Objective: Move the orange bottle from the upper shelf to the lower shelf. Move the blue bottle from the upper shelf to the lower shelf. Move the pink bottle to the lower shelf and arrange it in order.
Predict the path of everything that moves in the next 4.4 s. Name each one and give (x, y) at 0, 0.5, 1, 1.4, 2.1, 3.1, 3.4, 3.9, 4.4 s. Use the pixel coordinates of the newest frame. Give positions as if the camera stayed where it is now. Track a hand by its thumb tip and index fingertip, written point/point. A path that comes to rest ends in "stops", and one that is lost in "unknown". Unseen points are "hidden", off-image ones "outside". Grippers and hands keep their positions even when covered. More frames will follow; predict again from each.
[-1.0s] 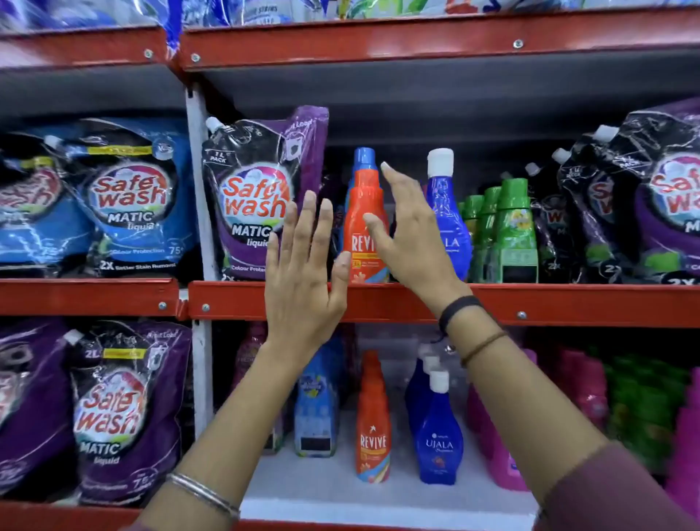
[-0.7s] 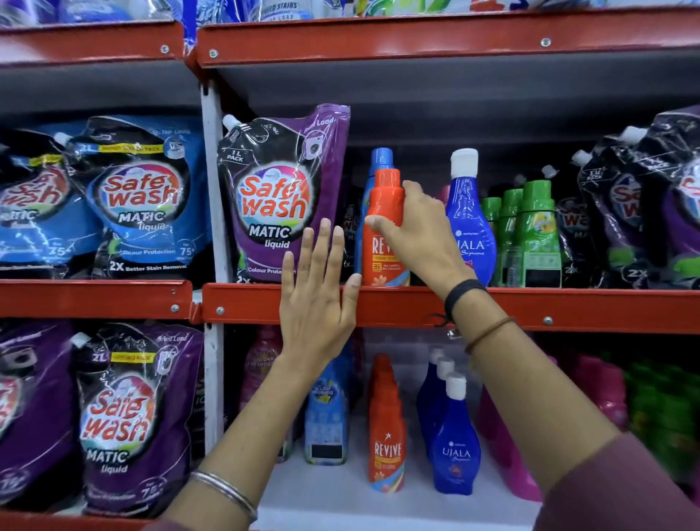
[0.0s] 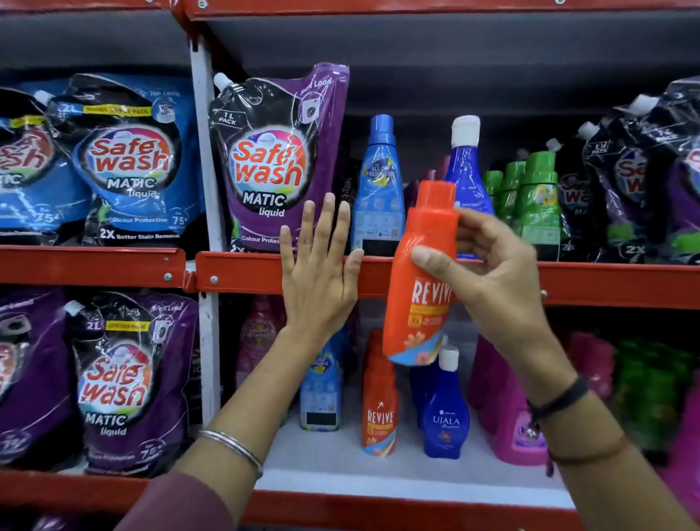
orange Revive bottle: (423, 276) (391, 419) (383, 429) stops
dark blue Ujala bottle with white cap: (467, 188) (467, 188) (467, 188) (467, 188) (460, 196) (482, 375) (463, 418) (458, 428) (460, 429)
left hand: (355, 245)/(340, 201) (374, 255)/(356, 214) (375, 255)/(356, 214) (375, 254)/(356, 215) (426, 259)/(405, 216) (426, 258)/(405, 216) (427, 258)/(405, 216) (426, 258)/(405, 217) (497, 258)/(472, 213)
right hand: (414, 252)/(438, 211) (379, 412)/(402, 377) (371, 422)/(394, 388) (396, 399)/(418, 366) (451, 187)/(466, 174) (477, 373)/(488, 342) (455, 419)/(465, 392) (453, 428)/(459, 400) (571, 407)/(581, 387)

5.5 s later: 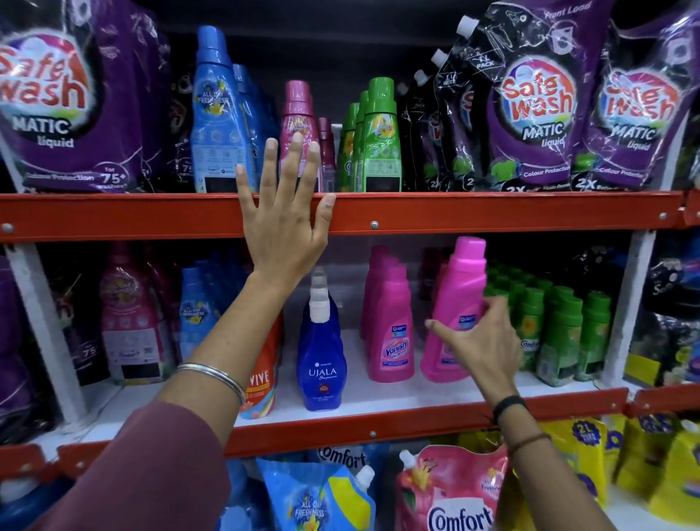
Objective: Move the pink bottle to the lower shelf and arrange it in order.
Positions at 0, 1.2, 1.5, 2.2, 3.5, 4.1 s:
pink Vanish bottle: (457, 311) (402, 338) stops
left hand: (328, 190)/(309, 144) (400, 333)/(389, 295) (388, 354)/(377, 329) (391, 347)/(382, 326) (274, 379)/(289, 345) (198, 370)/(232, 344)
right hand: (429, 321)/(481, 307) (452, 334)/(432, 329) (450, 344)/(426, 336) (451, 347)/(425, 336) (331, 378)/(324, 351) (279, 360)/(268, 355)

